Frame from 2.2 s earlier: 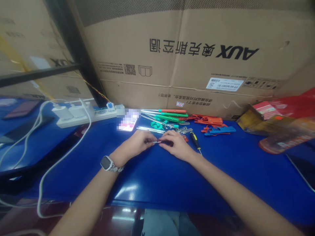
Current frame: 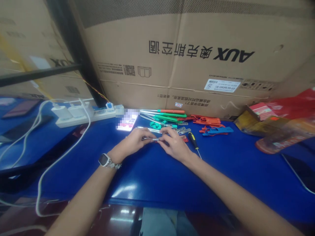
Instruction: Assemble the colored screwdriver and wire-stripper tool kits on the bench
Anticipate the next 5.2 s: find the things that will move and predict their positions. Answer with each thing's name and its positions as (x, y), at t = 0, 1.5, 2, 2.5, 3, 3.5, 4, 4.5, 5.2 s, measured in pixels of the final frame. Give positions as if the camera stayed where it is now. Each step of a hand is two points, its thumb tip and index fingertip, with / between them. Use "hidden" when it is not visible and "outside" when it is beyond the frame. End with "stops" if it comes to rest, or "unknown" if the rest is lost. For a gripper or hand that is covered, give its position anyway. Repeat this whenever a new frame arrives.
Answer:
left hand: (154, 140)/(158, 140) (158, 142)/(155, 143) (157, 140)/(155, 143) (157, 139)/(156, 144) (157, 140)/(159, 144) (155, 141)/(159, 139) (177, 124)/(178, 122) (181, 119)/(180, 120) (164, 131)/(161, 137)
right hand: (159, 141)/(159, 143) (159, 144)/(158, 141) (159, 143)/(160, 143) (159, 143)/(159, 144) (162, 140)/(161, 139) (169, 138)/(166, 139) (191, 128)/(186, 126) (193, 124)/(190, 119) (175, 139)/(173, 138)

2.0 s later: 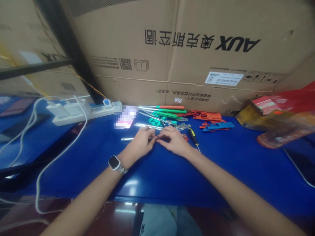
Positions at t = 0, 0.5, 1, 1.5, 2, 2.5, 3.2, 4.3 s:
left hand: (155, 137)/(154, 140) (155, 136)/(155, 141) (155, 137)/(158, 141) (153, 138)/(158, 136) (176, 120)/(177, 118) (180, 115)/(179, 116) (163, 128)/(160, 134) (156, 121)/(155, 125)
right hand: (158, 140)/(158, 140) (158, 140)/(158, 140) (161, 137)/(160, 136) (168, 135)/(165, 135) (190, 124)/(186, 122) (193, 120)/(190, 115) (174, 135)/(172, 135) (168, 140)/(168, 133)

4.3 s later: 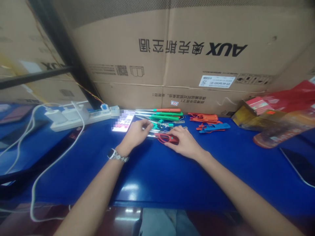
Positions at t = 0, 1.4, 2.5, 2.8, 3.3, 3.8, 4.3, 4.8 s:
red-handled tool with long metal shaft: (155, 136) (157, 138) (161, 124) (159, 127) (168, 129) (169, 128) (167, 129) (161, 120)
red plastic handle cover: (167, 138) (169, 139) (172, 141) (166, 145) hidden hidden hidden hidden
left hand: (153, 124)/(152, 128) (157, 139)/(160, 139) (162, 118)/(167, 121) (161, 115)/(164, 121) (168, 132)/(166, 138) (169, 132)/(166, 138) (168, 132)/(167, 135) (166, 118)/(166, 126)
right hand: (165, 143)/(165, 136) (166, 147)/(169, 139) (164, 132)/(170, 136) (161, 133)/(166, 139) (171, 121)/(171, 125) (174, 118)/(175, 126) (171, 121)/(171, 126) (169, 122)/(168, 121)

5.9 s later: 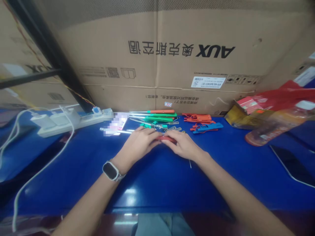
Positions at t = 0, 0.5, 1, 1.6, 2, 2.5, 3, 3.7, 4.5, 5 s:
red-handled tool with long metal shaft: (147, 136) (145, 144) (145, 144) (141, 149) (134, 151) stops
red plastic handle cover: (164, 139) (164, 146) (164, 144) (161, 145) (152, 152) stops
black and yellow screwdriver: (190, 161) (186, 143) (176, 134) (174, 131) (173, 125) (172, 126) (173, 127) (175, 126) (174, 127) (173, 127)
left hand: (161, 142)/(163, 136) (160, 146)/(158, 145) (157, 145)/(159, 142) (157, 144)/(159, 145) (150, 139)/(155, 140) (144, 137)/(149, 135) (144, 133)/(148, 132) (154, 137)/(154, 133) (152, 135)/(153, 136) (151, 135)/(153, 139)
right hand: (162, 142)/(164, 143) (183, 140)/(187, 140) (172, 127)/(177, 125) (170, 125)/(176, 122) (170, 122)/(176, 121) (169, 124)/(174, 123) (169, 126)/(175, 125) (174, 123)/(178, 122) (171, 125)/(176, 125) (168, 127)/(173, 125)

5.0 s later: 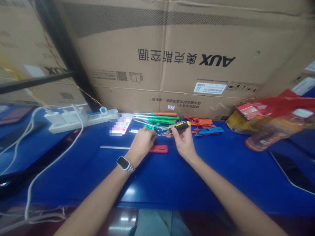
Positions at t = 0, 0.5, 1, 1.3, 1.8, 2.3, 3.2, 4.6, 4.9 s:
red plastic handle cover: (157, 149) (163, 149) (161, 143) stops
black and yellow screwdriver: (176, 128) (180, 127) (179, 127) (180, 127) (177, 127) (169, 125) stops
left hand: (154, 136)/(156, 139) (165, 143)/(163, 137) (166, 147)/(164, 143) (165, 147)/(164, 143) (165, 147)/(164, 143) (165, 147)/(163, 144) (165, 147)/(163, 143) (172, 134)/(167, 138) (168, 136)/(170, 139)
right hand: (172, 128)/(176, 126) (175, 125)/(181, 125) (173, 126)/(178, 124) (175, 126)/(180, 125) (172, 128)/(177, 127) (164, 128)/(167, 125) (162, 127)/(165, 123) (163, 127)/(169, 128) (165, 128)/(163, 127)

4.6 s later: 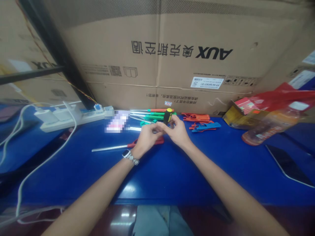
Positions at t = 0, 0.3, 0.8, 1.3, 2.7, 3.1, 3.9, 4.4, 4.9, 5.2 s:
red-handled tool with long metal shaft: (132, 146) (132, 146) (132, 146) (131, 145) (131, 145) (131, 145) (131, 146) (133, 145) (150, 129) (151, 104)
red plastic handle cover: (157, 141) (157, 141) (157, 141) (156, 139) (155, 139) (156, 139) (156, 139) (154, 141) (163, 128) (161, 105)
black and yellow screwdriver: (166, 120) (165, 120) (166, 119) (168, 121) (171, 120) (166, 118) (169, 120) (179, 141) (183, 148) (183, 148)
left hand: (168, 130)/(163, 134) (165, 133)/(167, 135) (166, 131)/(166, 133) (163, 142)/(161, 136) (163, 143)/(162, 140) (163, 143)/(162, 140) (163, 142)/(162, 140) (157, 146)/(155, 136) (161, 131)/(166, 126) (149, 107)/(154, 104)
right hand: (159, 123)/(165, 124) (161, 124)/(159, 123) (159, 125)/(159, 121) (157, 122)/(164, 122) (159, 123)/(166, 121) (159, 124)/(162, 124) (158, 122)/(167, 123) (173, 140)/(181, 144) (166, 133)/(163, 126) (169, 110)/(166, 105)

